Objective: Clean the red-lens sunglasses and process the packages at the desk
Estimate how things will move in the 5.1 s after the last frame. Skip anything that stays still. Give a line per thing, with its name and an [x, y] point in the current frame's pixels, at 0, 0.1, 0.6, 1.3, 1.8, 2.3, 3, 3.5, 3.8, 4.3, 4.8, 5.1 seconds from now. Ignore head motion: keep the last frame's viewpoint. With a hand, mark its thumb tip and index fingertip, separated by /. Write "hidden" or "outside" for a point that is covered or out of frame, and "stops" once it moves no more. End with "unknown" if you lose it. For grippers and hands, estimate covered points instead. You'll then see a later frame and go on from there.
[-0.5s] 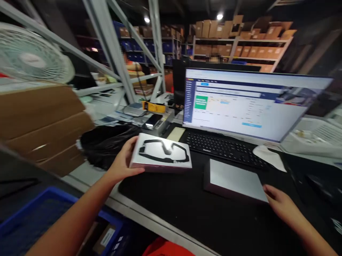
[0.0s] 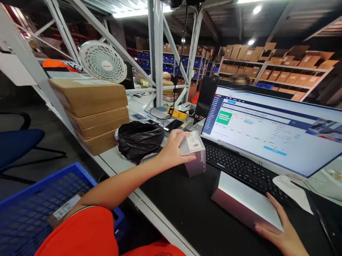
silver box sleeve with sunglasses picture: [194, 153] [191, 151] [186, 151] [179, 146] stops
silver inner box tray: [247, 205] [248, 202] [246, 212] [223, 234] [231, 230] [229, 224] [230, 225] [230, 225] [229, 225] [229, 225] [224, 193] [233, 183]
blue and white card packet: hidden hidden hidden [246, 184] [246, 184] [254, 184] [213, 212] [213, 212] [213, 212] [213, 212] [209, 182] [220, 173]
white barcode label strip: hidden hidden hidden hidden hidden [219, 172] [219, 172] [221, 156] [212, 205] [218, 222] [214, 196] hidden
black zippered glasses case: hidden hidden hidden [237, 195] [237, 195] [237, 195] [237, 195] [237, 195] [237, 195] [237, 195] [286, 183] [296, 195]
left hand: [194, 158]/[192, 133] [194, 155]/[187, 135] [187, 151]/[185, 138] [196, 168]/[189, 145] [199, 227]/[195, 225] [201, 226]/[196, 220] [202, 234]/[195, 221] [201, 227]/[195, 220] [201, 226]/[193, 219] [198, 225]/[195, 223] [201, 200]/[199, 201] [214, 185]/[216, 184]
right hand: [256, 217]/[268, 194] [257, 215]/[270, 196] [263, 238]/[272, 229] outside [264, 206]/[267, 189] [265, 179]/[264, 182] [226, 174]/[212, 170] [236, 157]/[234, 156] [238, 224]/[231, 230] [252, 215]/[245, 189] [294, 198]/[283, 179] [320, 217]/[269, 188]

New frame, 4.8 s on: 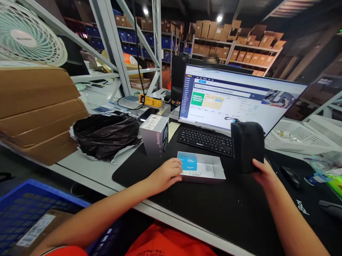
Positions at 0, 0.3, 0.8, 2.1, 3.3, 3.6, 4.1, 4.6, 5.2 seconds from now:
silver inner box tray: [201, 167] [209, 158] [210, 153] stops
blue and white card packet: [188, 162] [198, 152] stops
white barcode label strip: [193, 172] hidden hidden hidden hidden hidden hidden hidden [208, 157]
black zippered glasses case: [248, 147] [254, 154] [219, 172] [215, 180] [194, 167] [201, 185] [208, 184] [217, 185] [217, 185]
gray pouch with blue drawstring: hidden hidden hidden hidden [195, 163] [200, 175] [233, 167] [255, 173] [271, 167]
clear prescription lens insert: hidden hidden hidden hidden hidden hidden [243, 168] [247, 184] [263, 202]
left hand: [182, 179]/[181, 180] [194, 163]/[195, 162] [220, 192]/[212, 159] [214, 195]/[212, 160] [203, 180]/[196, 163] [212, 204]/[207, 185] [214, 198]/[209, 192] [224, 204]/[219, 215] [252, 201]/[258, 194]
right hand: [253, 156]/[246, 145] [267, 165]/[236, 154] [217, 190]/[218, 165] [231, 228]/[224, 215] [210, 171]/[206, 159] [213, 184]/[205, 165] [235, 175]/[230, 163] [261, 183]/[259, 165] [274, 170]/[273, 160]

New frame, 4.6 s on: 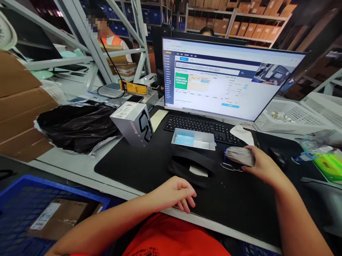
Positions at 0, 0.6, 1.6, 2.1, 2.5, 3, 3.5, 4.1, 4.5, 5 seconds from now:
silver inner box tray: [193, 140] [193, 140] [193, 140] [193, 140] [195, 141] [198, 149] [191, 142] stops
blue and white card packet: [185, 139] [185, 139] [185, 139] [185, 139] [188, 139] [190, 142] [186, 141] [178, 140] stops
white barcode label strip: hidden [193, 144] hidden hidden hidden [191, 153] hidden hidden hidden hidden
gray pouch with blue drawstring: [239, 156] [256, 150] [261, 148] [264, 146] [260, 143] [256, 141] [227, 139] [214, 145] [215, 150] [207, 142]
clear prescription lens insert: [231, 167] [244, 184] [197, 178] [203, 177] hidden hidden hidden hidden hidden hidden
left hand: [199, 189]/[196, 199] [233, 184]/[240, 176] [177, 173]/[179, 177] [197, 162]/[197, 153] [182, 147]/[182, 148] [175, 153]/[176, 157] [205, 144]/[212, 126] [201, 144]/[206, 142] [204, 151]/[220, 146] [206, 149]/[218, 145]
right hand: [245, 166]/[244, 148] [259, 153]/[260, 143] unknown

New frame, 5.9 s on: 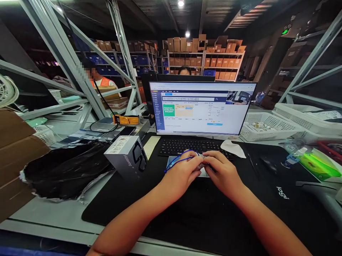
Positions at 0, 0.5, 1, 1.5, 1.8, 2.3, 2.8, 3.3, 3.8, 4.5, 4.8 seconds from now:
gray pouch with blue drawstring: [198, 161] [198, 163] [199, 163] [205, 163] [199, 162] [207, 168] [219, 142] [195, 148] [192, 149] [178, 154] [172, 157]
red-lens sunglasses: hidden hidden hidden hidden hidden hidden hidden [227, 157] [256, 137] [208, 162] [207, 165]
left hand: [198, 170]/[206, 164] [187, 163]/[188, 163] [194, 167]/[195, 168] [209, 177]/[199, 148] [195, 160]/[194, 153] [200, 168]/[203, 153] [180, 141]/[187, 139] [180, 139]/[178, 141] [180, 139]/[176, 144] [189, 167]/[196, 152] [189, 172]/[196, 158]
right hand: [207, 164]/[200, 161] [212, 163]/[206, 162] [209, 165]/[203, 155] [221, 165]/[214, 164] [220, 164]/[213, 166] [213, 173]/[210, 169] [234, 154]/[231, 146] [223, 158]/[220, 155] [279, 145]/[278, 141] [226, 158]/[224, 157] [226, 160]/[223, 159]

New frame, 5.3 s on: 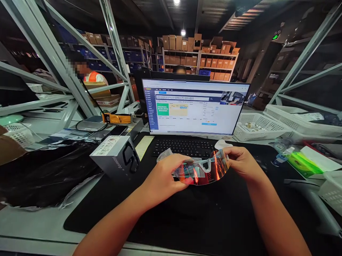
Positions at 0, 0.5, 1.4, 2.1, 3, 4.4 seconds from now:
red-lens sunglasses: [204, 169] [206, 154] [205, 164] [209, 170] [225, 171] [229, 182]
small clear spray bottle: [282, 156] [282, 156] [282, 156] [282, 156] [287, 151] [261, 210]
left hand: [188, 177]/[194, 164] [194, 174]/[191, 162] [196, 180]/[201, 158] [200, 181]/[204, 174] [218, 168]/[226, 176] [224, 173]/[233, 188]
right hand: [220, 162]/[218, 158] [227, 156]/[224, 161] [227, 159]/[226, 163] [227, 158]/[222, 158] [286, 143]/[293, 143] [255, 210]/[253, 184]

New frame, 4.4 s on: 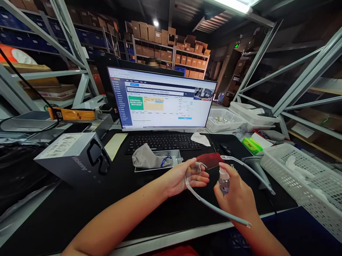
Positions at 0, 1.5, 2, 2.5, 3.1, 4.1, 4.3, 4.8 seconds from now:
red-lens sunglasses: [201, 164] [186, 144] [182, 138] [185, 136] [187, 137] [190, 135] [182, 136] [184, 139]
small clear spray bottle: [224, 181] [238, 141] stops
white cleaning tissue: hidden hidden hidden [202, 136] [194, 140] [188, 122] [184, 128] [185, 133]
left hand: [197, 157]/[205, 168] [187, 141]/[188, 149] [189, 147]/[184, 143] [186, 155]/[181, 142] [181, 152]/[185, 143] [179, 150]/[183, 145] [174, 147]/[177, 141] [176, 150]/[180, 144]

